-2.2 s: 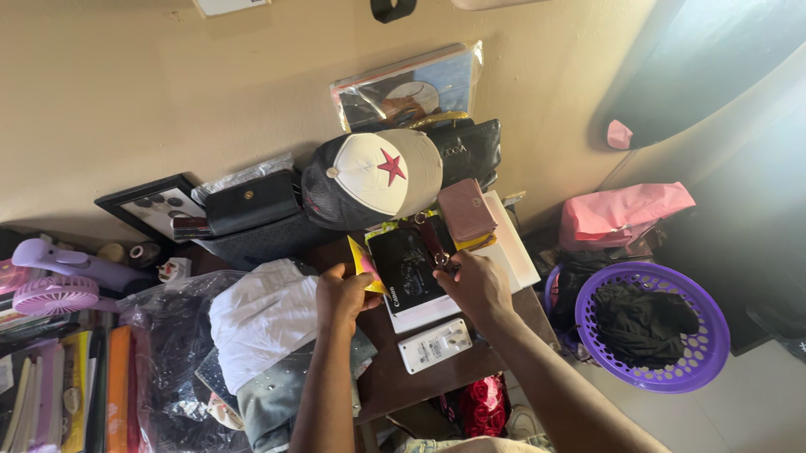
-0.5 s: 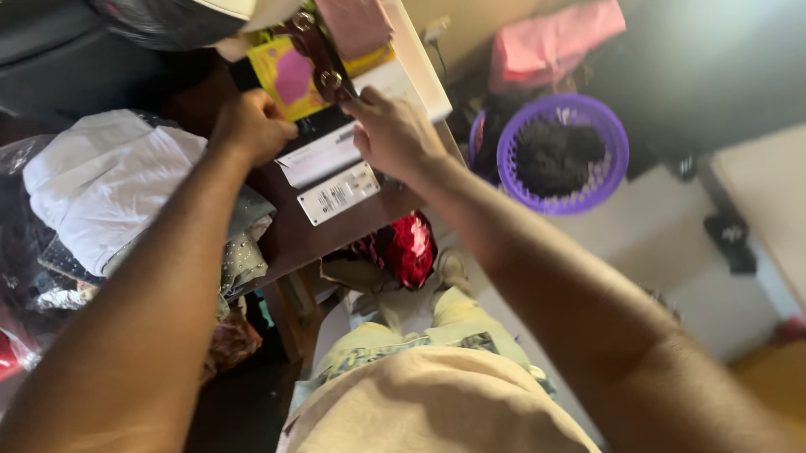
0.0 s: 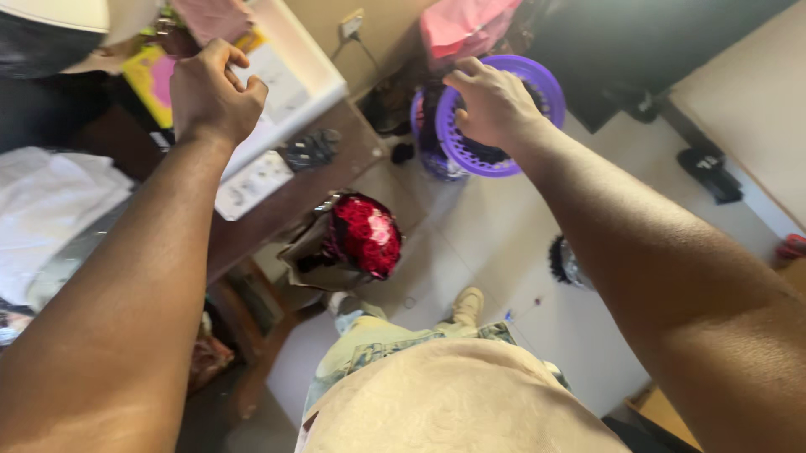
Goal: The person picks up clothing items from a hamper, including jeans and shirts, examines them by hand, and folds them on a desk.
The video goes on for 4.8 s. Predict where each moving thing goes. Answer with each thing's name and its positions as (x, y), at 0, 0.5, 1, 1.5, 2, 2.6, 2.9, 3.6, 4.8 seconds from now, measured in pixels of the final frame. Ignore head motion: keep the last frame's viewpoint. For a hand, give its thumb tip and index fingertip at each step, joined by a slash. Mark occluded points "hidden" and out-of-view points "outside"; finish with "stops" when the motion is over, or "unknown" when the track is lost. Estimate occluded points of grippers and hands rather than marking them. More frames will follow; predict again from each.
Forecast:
black leggings: (489, 148) (489, 148) (489, 148) (489, 148) (489, 148) (486, 98) (502, 86) (500, 161) outside
dark grey strappy top: (469, 104) (469, 104) (469, 104) (469, 104) (469, 104) (485, 58) (506, 30) (475, 94) (249, 282)
left hand: (255, 83)/(243, 73) (472, 84)/(473, 57) (487, 74)/(487, 42) (451, 96)/(435, 74) (438, 94)/(421, 82) (452, 85)/(434, 70) (483, 55)/(456, 70) (456, 114)/(467, 101) outside
right hand: (458, 115)/(443, 82) (620, 159)/(620, 114) (562, 140)/(560, 108) (497, 126)/(518, 97) (476, 117)/(461, 79) (483, 78)/(492, 62) (501, 47)/(508, 37) (511, 102)/(519, 70) (185, 255)/(203, 261)

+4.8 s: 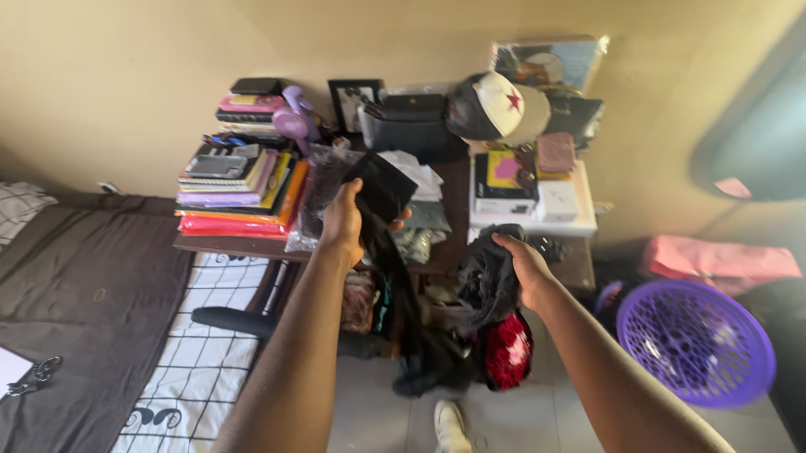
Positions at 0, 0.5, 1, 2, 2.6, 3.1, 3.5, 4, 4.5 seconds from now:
black leggings: (393, 271) (349, 247) (374, 193) (497, 352) (572, 378) (554, 367) (539, 377) (495, 341) (547, 356)
dark grey strappy top: (489, 277) (411, 190) (420, 203) stops
left hand: (352, 179)/(384, 185) (312, 149)/(323, 160) (321, 82)/(336, 93) (452, 347)/(474, 303) (530, 314)/(537, 323) (596, 302)/(608, 308) (544, 317)/(561, 304) (557, 296)/(569, 298) (494, 311)/(507, 301)
right hand: (497, 235)/(486, 247) (419, 158)/(422, 163) (391, 257)/(409, 255) (574, 281)/(523, 267) (675, 326)/(648, 323) (588, 354)/(582, 331) (587, 335)/(573, 336) (533, 331)/(593, 294) (663, 340)/(669, 328)

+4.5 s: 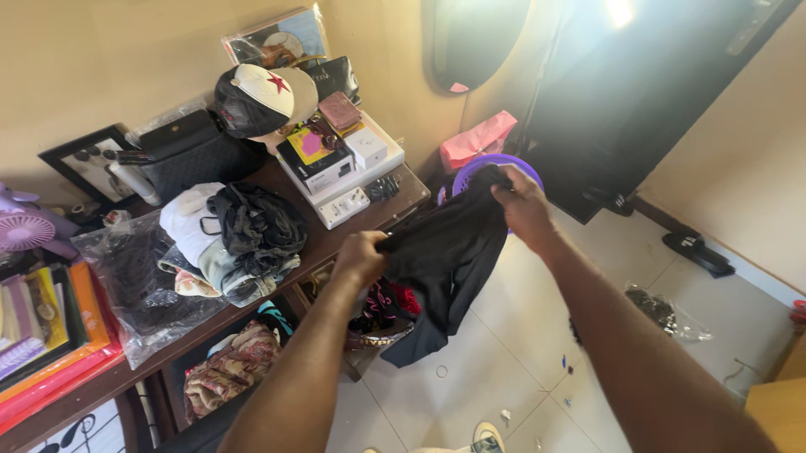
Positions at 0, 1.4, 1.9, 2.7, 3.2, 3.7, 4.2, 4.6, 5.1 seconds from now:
black leggings: (443, 258) (477, 247) (464, 239) (456, 247) (464, 244) (469, 219) (490, 257) (472, 242) (466, 299)
left hand: (386, 256)/(390, 241) (404, 229)/(406, 208) (397, 215)/(381, 210) (396, 192)/(396, 192) (392, 195)/(392, 193) (432, 178)/(426, 186) (498, 212)/(506, 127) (468, 169)/(456, 129) (472, 288)/(472, 257)
right hand: (495, 185)/(492, 175) (559, 186)/(537, 182) (531, 193)/(534, 173) (534, 184)/(523, 198) (534, 174)/(532, 189) (483, 158)/(485, 169) (490, 184)/(475, 168) (478, 236)/(465, 219) (467, 235)/(457, 225)

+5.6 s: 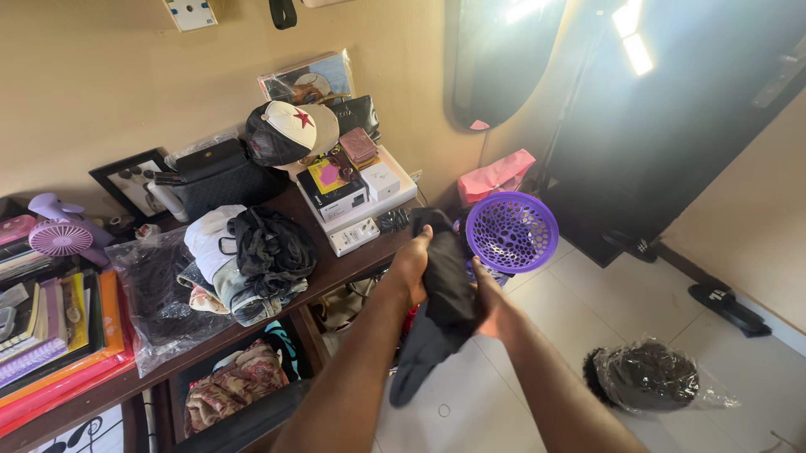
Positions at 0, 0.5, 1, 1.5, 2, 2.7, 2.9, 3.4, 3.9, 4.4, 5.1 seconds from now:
black leggings: (441, 302) (461, 280) (473, 268) (470, 283) (456, 290) (315, 302) (254, 310) (177, 322) (161, 308) (145, 318) (145, 318)
left hand: (428, 227)/(456, 245) (490, 253)/(446, 259) (448, 251)/(462, 253) (488, 243)/(470, 252) (417, 271)/(439, 266) (287, 298)/(313, 297) (218, 311)/(244, 302) (127, 320)/(152, 309) (135, 317)/(123, 317) (211, 273)/(202, 263) (256, 240)/(260, 230)
right hand: (475, 264)/(466, 288) (517, 225)/(458, 257) (511, 240)/(473, 259) (492, 244)/(465, 254) (487, 255)/(461, 269) (317, 270)/(310, 281) (248, 279)/(254, 294) (187, 298)/(196, 307) (215, 277)/(220, 258) (279, 252)/(293, 241) (305, 192)/(291, 208)

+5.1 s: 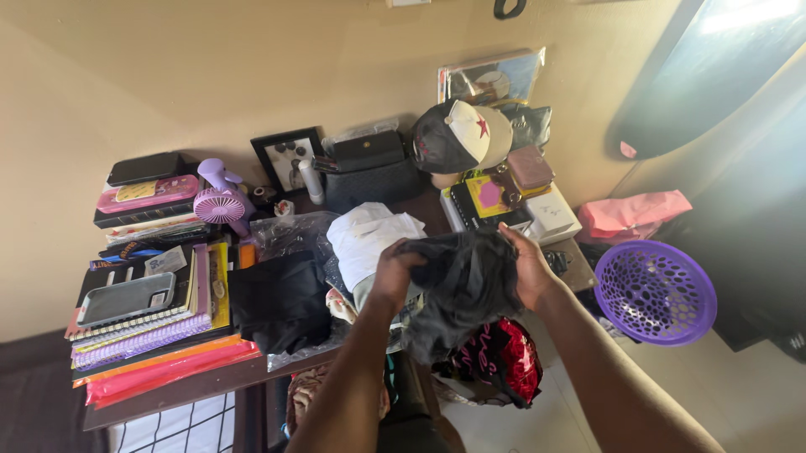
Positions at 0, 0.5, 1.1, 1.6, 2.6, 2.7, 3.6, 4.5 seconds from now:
dark grey strappy top: (461, 284) (507, 277) (529, 337) (525, 328) (491, 412) (479, 435) (455, 384) (559, 399)
left hand: (426, 263)/(430, 250) (436, 226)/(448, 232) (565, 228)/(550, 233) (443, 232)/(445, 242) (486, 251)/(496, 264) (486, 265)/(501, 279) (336, 258)/(341, 235) (420, 282)/(436, 276)
right hand: (504, 227)/(479, 239) (580, 235)/(568, 245) (534, 305)/(531, 306) (576, 315)/(572, 316) (572, 282)/(567, 250) (516, 321)/(515, 277) (552, 356)/(560, 364) (739, 282)/(720, 290)

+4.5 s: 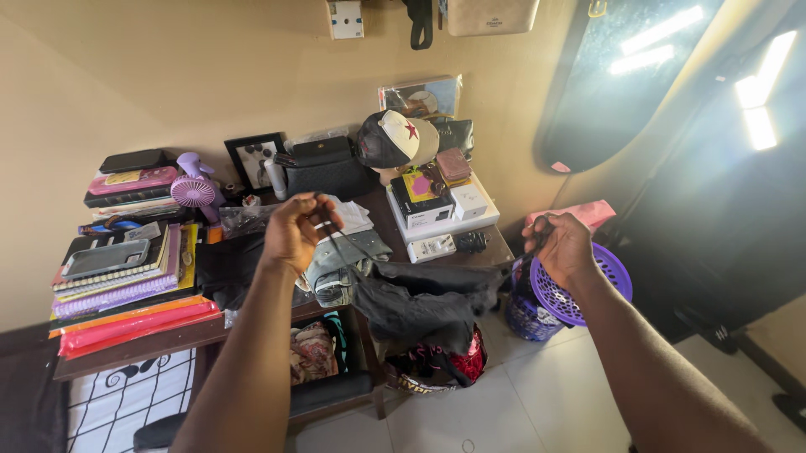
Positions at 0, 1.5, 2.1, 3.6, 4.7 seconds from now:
dark grey strappy top: (422, 299) (461, 260) (429, 281) (390, 244) (244, 250)
left hand: (310, 203)/(323, 201) (421, 226)/(458, 224) (387, 261)/(405, 268) (364, 237)/(387, 237) (212, 236)/(192, 235)
right hand: (551, 216)/(539, 222) (499, 248)/(454, 271) (450, 263)/(424, 262) (405, 226)/(389, 235) (291, 238)/(303, 231)

